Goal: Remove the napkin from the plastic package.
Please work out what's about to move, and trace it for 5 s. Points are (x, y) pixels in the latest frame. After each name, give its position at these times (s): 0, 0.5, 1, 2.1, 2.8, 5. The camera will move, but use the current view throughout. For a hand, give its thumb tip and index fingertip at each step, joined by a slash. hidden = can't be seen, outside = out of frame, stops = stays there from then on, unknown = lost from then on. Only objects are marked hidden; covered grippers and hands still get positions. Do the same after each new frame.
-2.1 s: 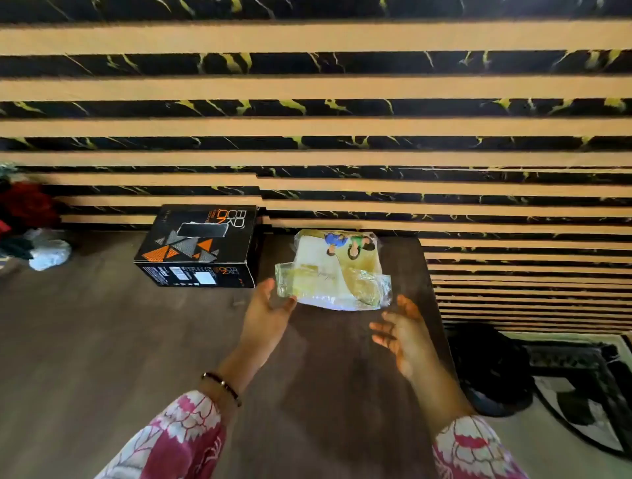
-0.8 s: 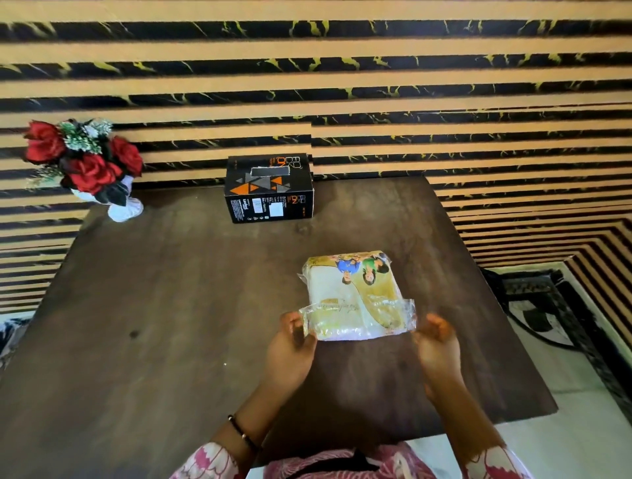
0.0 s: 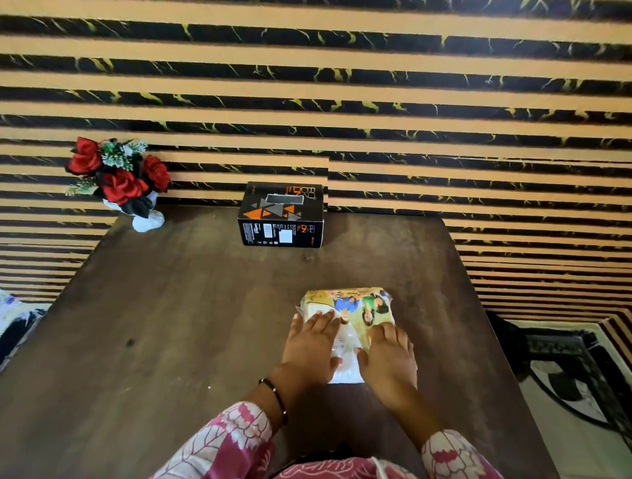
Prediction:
clear and gold printed plastic package: (348, 331) (348, 334) (348, 333) (345, 317) (349, 325) (354, 341)
stack of white napkins with orange border: (348, 336) (348, 339) (348, 338) (344, 320) (345, 313) (343, 334)
left hand: (339, 353)/(338, 310) (341, 357)/(337, 314) (341, 358)/(336, 314) (342, 345)/(334, 291) (351, 352)/(353, 329) (408, 377)/(415, 368)
right hand: (357, 343)/(370, 325) (358, 339)/(362, 335) (355, 331)/(351, 329) (375, 328)/(366, 326) (386, 397)/(385, 410) unknown

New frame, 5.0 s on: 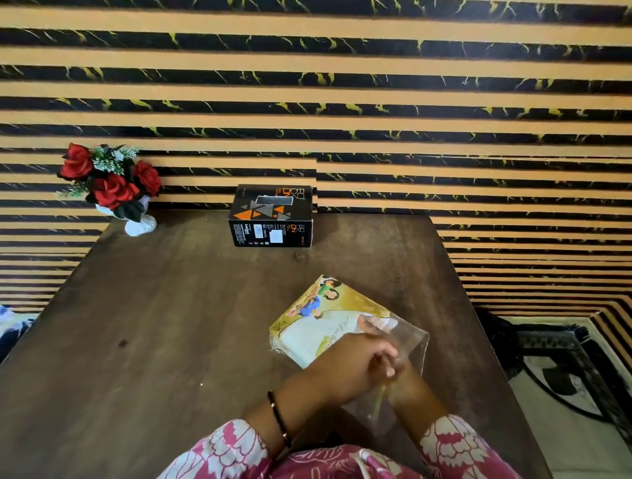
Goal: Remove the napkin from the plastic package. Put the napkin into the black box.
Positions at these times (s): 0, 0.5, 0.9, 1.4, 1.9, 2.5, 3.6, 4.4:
clear and gold printed plastic package: (341, 331) (353, 350) (356, 351) (295, 350) (302, 351) (261, 357) (153, 352) (133, 362)
stack of white napkins with orange border: (331, 326) (341, 338) (367, 338) (401, 338) (436, 329) stops
left hand: (392, 363)/(399, 355) (302, 328)/(285, 315) (301, 320)/(302, 339) (249, 340)/(240, 344) (308, 347)/(317, 342) (295, 367)/(283, 342) (158, 362)/(160, 341) (233, 222)/(225, 208)

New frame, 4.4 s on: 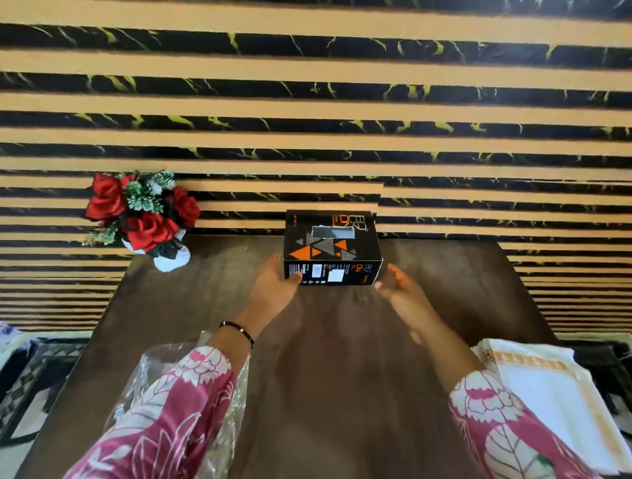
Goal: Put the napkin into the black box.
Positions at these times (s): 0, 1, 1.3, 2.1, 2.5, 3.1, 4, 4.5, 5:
black box with orange triangles: (332, 247) (341, 377) (345, 384) (332, 407) (337, 413) (331, 407) (337, 420) stops
left hand: (300, 272)/(284, 250) (277, 432)/(268, 405) (357, 388)/(341, 339) (379, 417)/(357, 358) (383, 428)/(364, 364) (382, 427)/(364, 364) (382, 427)/(361, 363) outside/(371, 375) outside/(373, 375)
right hand: (373, 283)/(388, 262) (426, 437)/(413, 410) (431, 426)/(416, 416) (400, 361)/(390, 341) (408, 359)/(399, 350) (447, 448)/(432, 381) outside/(418, 475) outside (394, 367)/(396, 343)

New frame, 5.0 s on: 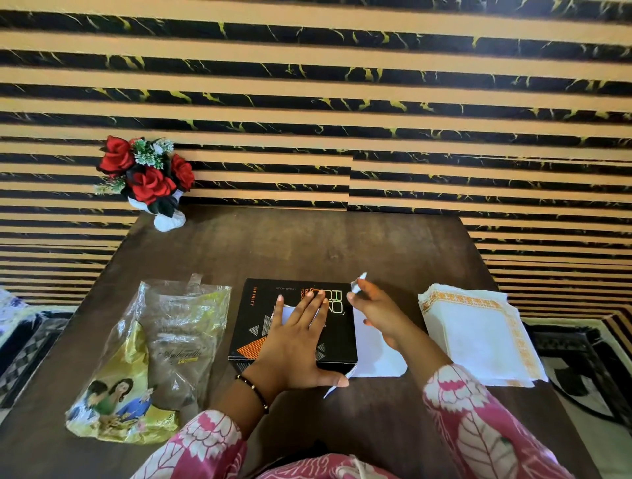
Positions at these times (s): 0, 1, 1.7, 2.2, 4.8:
stack of white napkins with orange border: (480, 334) (484, 336) (485, 333) (497, 337) (469, 341)
black box with orange triangles: (295, 325) (311, 323) (325, 330) stops
left hand: (350, 376)/(327, 293) (363, 361)/(334, 289) (364, 350)/(342, 296) (423, 344)/(406, 288) (422, 326)/(424, 306)
right hand: (347, 293)/(353, 280) (436, 333)/(462, 308) (450, 357)/(459, 321) (474, 324)/(476, 303) (491, 346)/(466, 322)

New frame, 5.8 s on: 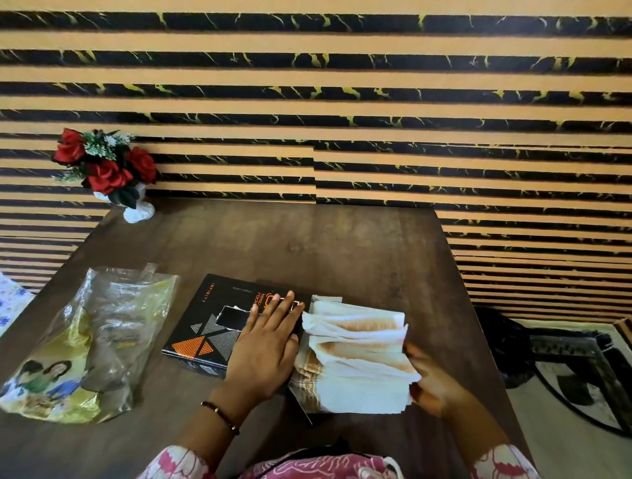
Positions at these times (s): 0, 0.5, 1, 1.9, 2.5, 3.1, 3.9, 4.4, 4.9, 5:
stack of white napkins with orange border: (355, 358) (355, 362) (353, 367) (353, 365) (351, 365) (352, 359) (349, 334) (343, 366) (346, 352) (345, 351)
left hand: (295, 333)/(300, 296) (300, 334)/(299, 296) (304, 340)/(300, 298) (304, 343)/(301, 302) (304, 341)/(300, 300) (304, 340)/(301, 299) (301, 339)/(298, 298) (295, 330)/(298, 298) (297, 330)/(298, 297) (301, 333)/(299, 299)
right hand: (389, 347)/(376, 345) (386, 344)/(375, 351) (355, 356)/(394, 315) (375, 360)/(379, 362) (375, 354)/(368, 350) (368, 361)/(366, 336) (378, 330)/(367, 331) (369, 362)/(364, 342) (362, 363)/(367, 329) (361, 364)/(367, 330)

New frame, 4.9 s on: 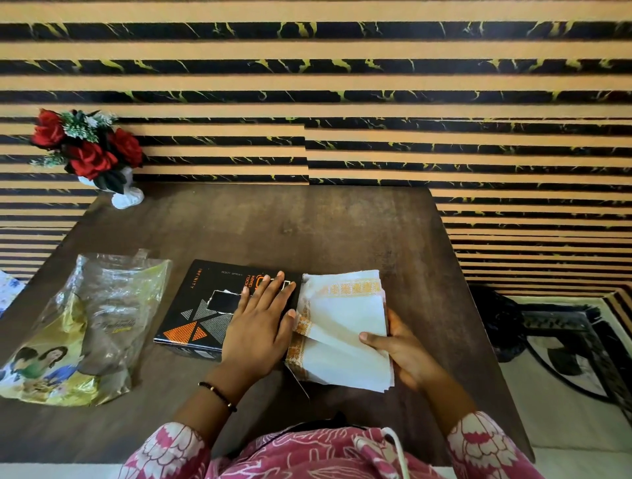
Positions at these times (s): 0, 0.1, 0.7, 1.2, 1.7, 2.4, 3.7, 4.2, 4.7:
left hand: (291, 309)/(292, 277) (295, 311)/(293, 279) (305, 322)/(292, 267) (307, 317)/(292, 277) (308, 316)/(292, 275) (306, 314)/(292, 279) (338, 308)/(312, 261) (336, 310)/(322, 261) (322, 287)/(310, 256)
right hand: (357, 340)/(362, 307) (356, 341)/(361, 308) (357, 340)/(362, 308) (348, 326)/(348, 298) (355, 329)/(358, 317) (371, 283)/(344, 295) (347, 320)/(333, 318) (349, 313)/(333, 315) (338, 323)/(334, 312)

